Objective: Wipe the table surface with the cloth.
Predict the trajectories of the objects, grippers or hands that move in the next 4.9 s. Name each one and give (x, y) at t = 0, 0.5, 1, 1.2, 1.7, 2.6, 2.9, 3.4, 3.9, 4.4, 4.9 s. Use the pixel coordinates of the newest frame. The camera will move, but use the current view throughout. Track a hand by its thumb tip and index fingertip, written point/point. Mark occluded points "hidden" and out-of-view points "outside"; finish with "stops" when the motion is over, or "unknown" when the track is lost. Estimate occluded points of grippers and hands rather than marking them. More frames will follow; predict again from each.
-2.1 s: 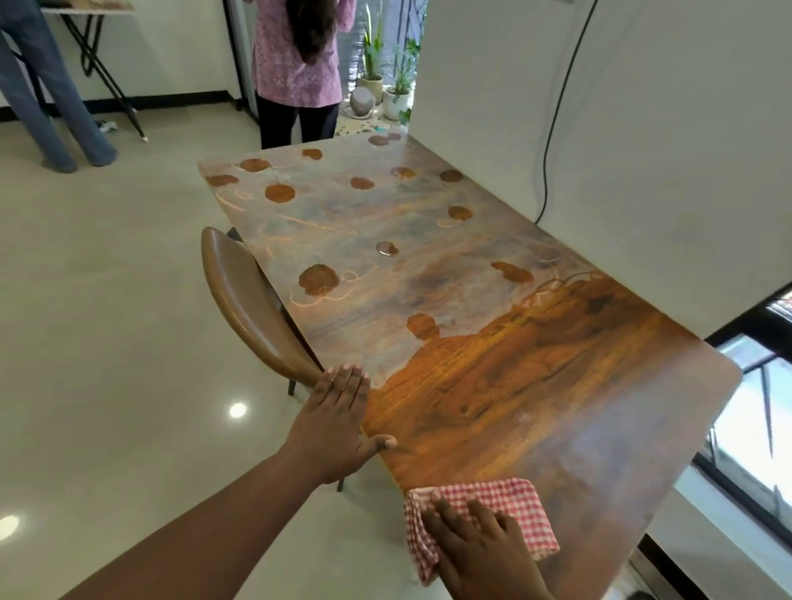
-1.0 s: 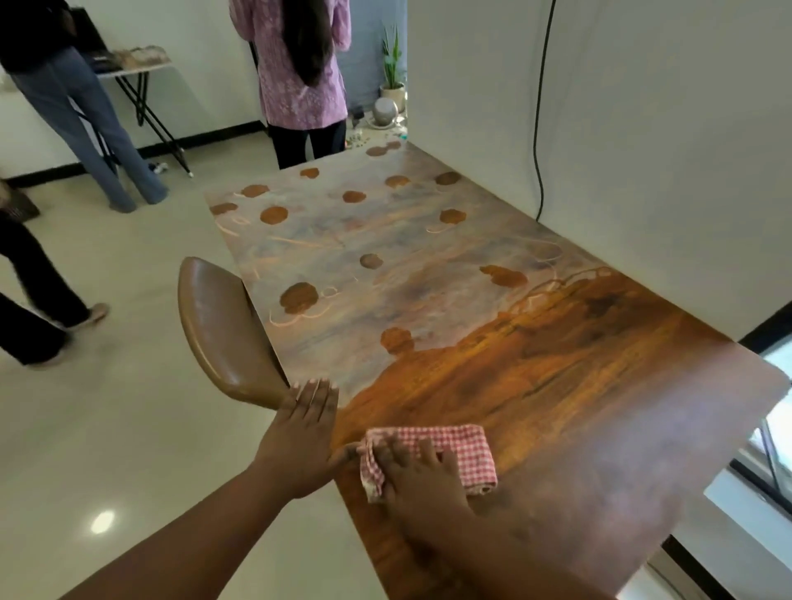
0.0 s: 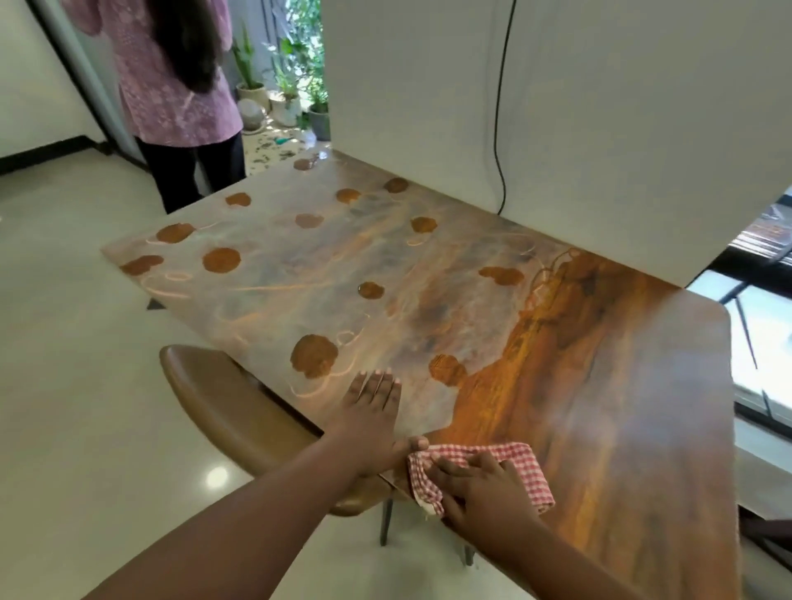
red and white checkered cloth: (480, 475) (460, 455) (460, 448) (452, 447) (450, 449) (456, 421) (438, 442) (428, 438) (440, 431) (471, 402) (508, 373)
left hand: (420, 433)/(397, 373) (419, 418)/(405, 366) (454, 399)/(435, 345) (435, 410)/(406, 387) (426, 408)/(423, 351) (393, 399)/(391, 347) (393, 398)/(395, 346) (403, 405)/(404, 352) (420, 394)/(414, 343) (440, 374)/(423, 328) (458, 345)/(442, 305)
right hand: (439, 490)/(423, 462) (422, 454)/(413, 425) (419, 433)/(407, 421) (402, 465)/(399, 444) (385, 449)/(400, 421) (415, 415)/(413, 390) (406, 474)/(394, 466) (402, 465)/(389, 449) (418, 467)/(402, 450) (453, 433)/(434, 420) (485, 399)/(470, 390)

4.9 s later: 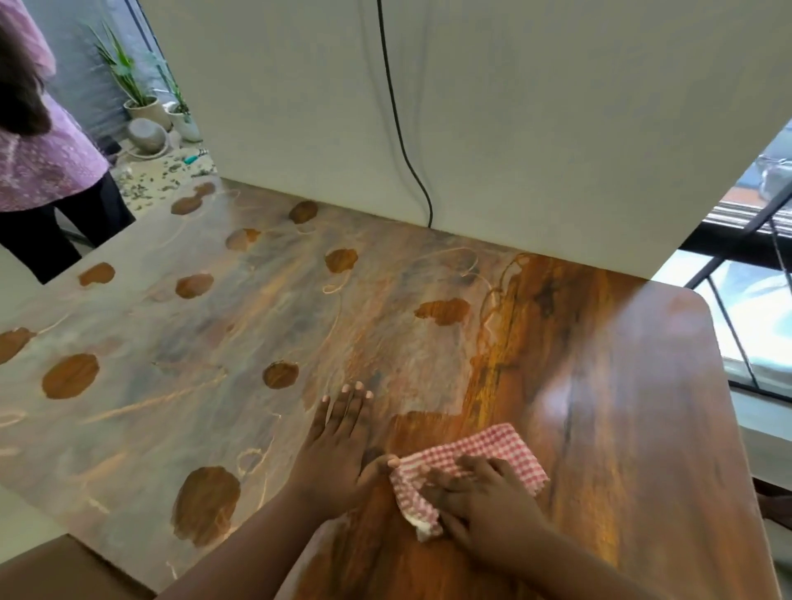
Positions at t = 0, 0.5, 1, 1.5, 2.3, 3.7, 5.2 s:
red and white checkered cloth: (467, 473) (478, 419) (502, 380) (486, 355) (504, 294) (527, 259) (465, 258)
left hand: (393, 455)/(368, 389) (413, 365)/(386, 318) (420, 350)/(393, 308) (420, 341)/(393, 300) (429, 313)/(402, 277) (433, 302)/(407, 267) (433, 301)/(405, 265)
right hand: (441, 526)/(423, 505) (445, 457)/(432, 434) (470, 389)/(460, 369) (449, 361)/(444, 342) (474, 287)/(474, 275) (502, 255)/(494, 240) (443, 260)/(432, 247)

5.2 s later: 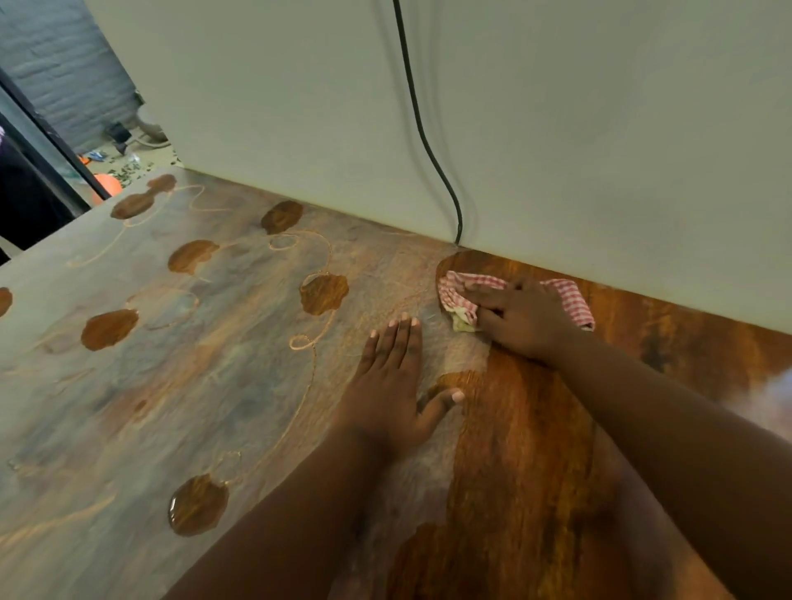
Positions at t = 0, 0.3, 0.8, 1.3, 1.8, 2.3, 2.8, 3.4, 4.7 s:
red and white checkered cloth: (514, 301) (499, 308) (502, 356) (517, 389) (507, 476) (470, 575) outside outside outside
left hand: (460, 389)/(415, 315) (460, 389)/(415, 314) (472, 406)/(419, 314) (474, 413)/(413, 316) (411, 586)/(382, 421) outside/(330, 546) outside outside outside
right hand: (477, 303)/(460, 280) (452, 310)/(441, 284) (456, 365)/(436, 333) (472, 392)/(453, 359) (454, 477)/(440, 427) (402, 585)/(389, 514) outside outside outside

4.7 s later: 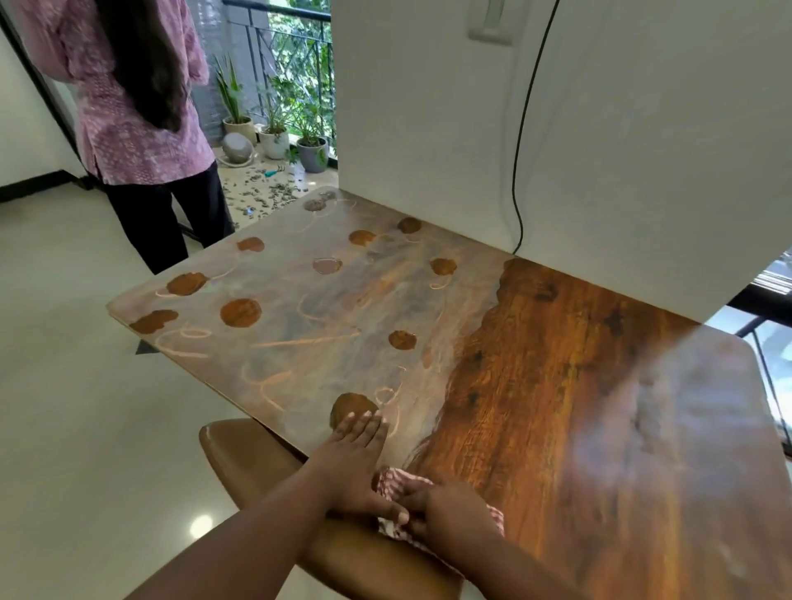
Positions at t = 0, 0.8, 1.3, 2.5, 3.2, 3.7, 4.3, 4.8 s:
red and white checkered cloth: (438, 510) (447, 465) (428, 478) (409, 450) (428, 416) (435, 383) (451, 373) (458, 333)
left hand: (407, 513)/(390, 413) (375, 451)/(320, 381) (344, 433)/(319, 366) (372, 433)/(368, 370) (401, 386)/(367, 348) (408, 381)/(371, 348) (415, 340)/(389, 313) (419, 308)/(399, 285)
right hand: (401, 515)/(391, 500) (415, 474)/(396, 464) (396, 481)/(376, 470) (375, 450)/(367, 433) (401, 433)/(383, 419) (406, 384)/(394, 368) (422, 375)/(413, 360) (435, 331)/(430, 322)

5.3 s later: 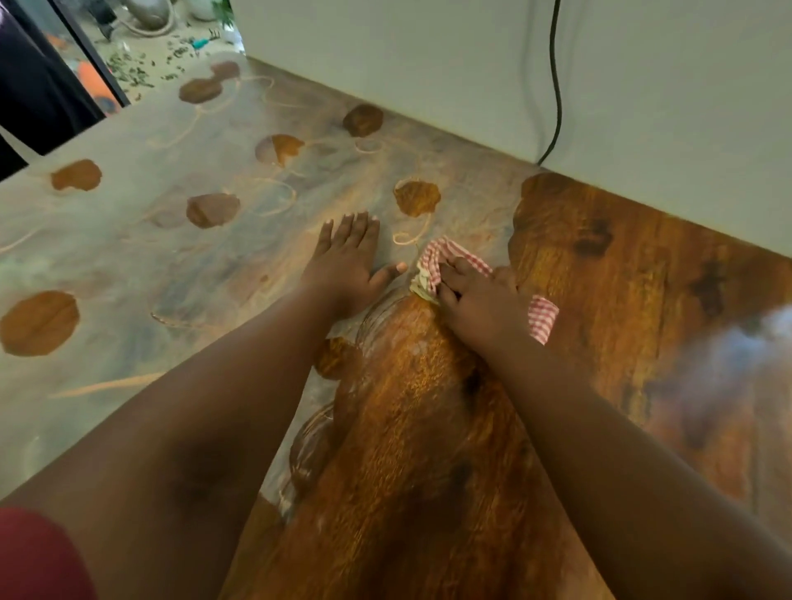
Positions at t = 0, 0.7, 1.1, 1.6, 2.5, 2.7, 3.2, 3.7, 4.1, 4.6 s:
red and white checkered cloth: (481, 289) (513, 301) (500, 251) (514, 219) (502, 172) (518, 175) (499, 173) (505, 175) (480, 200) (463, 233)
right hand: (440, 281)/(435, 258) (474, 307)/(464, 282) (462, 248)/(455, 229) (481, 221)/(471, 205) (469, 174)/(462, 154) (486, 169)/(490, 161) (471, 160)/(471, 155) (475, 174)/(471, 164) (447, 200)/(434, 183) (431, 232)/(414, 215)

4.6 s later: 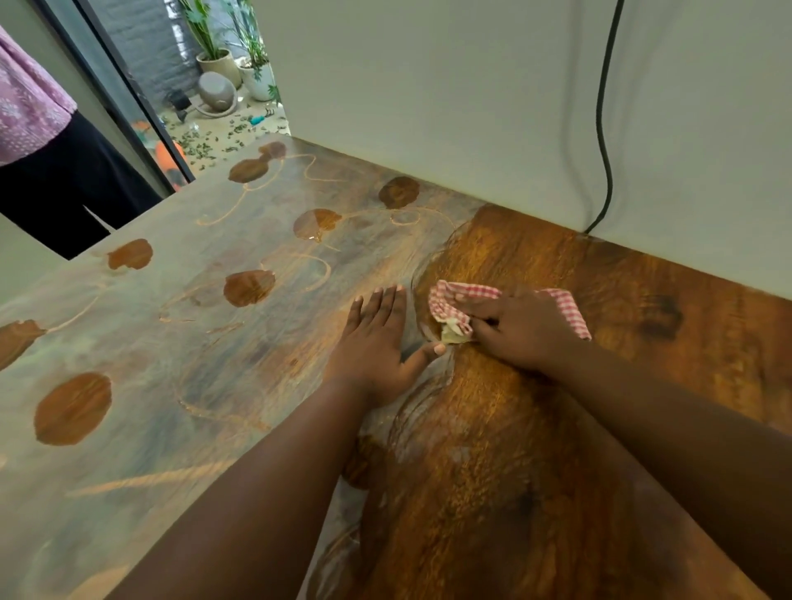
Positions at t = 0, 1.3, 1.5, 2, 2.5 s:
red and white checkered cloth: (507, 312) (380, 516) (453, 534) outside outside
left hand: (441, 344)/(402, 282) (278, 585)/(240, 441) outside/(220, 483) outside/(49, 558) outside/(57, 595)
right hand: (471, 310)/(452, 290) (319, 533)/(304, 479) (402, 542)/(378, 492) outside outside

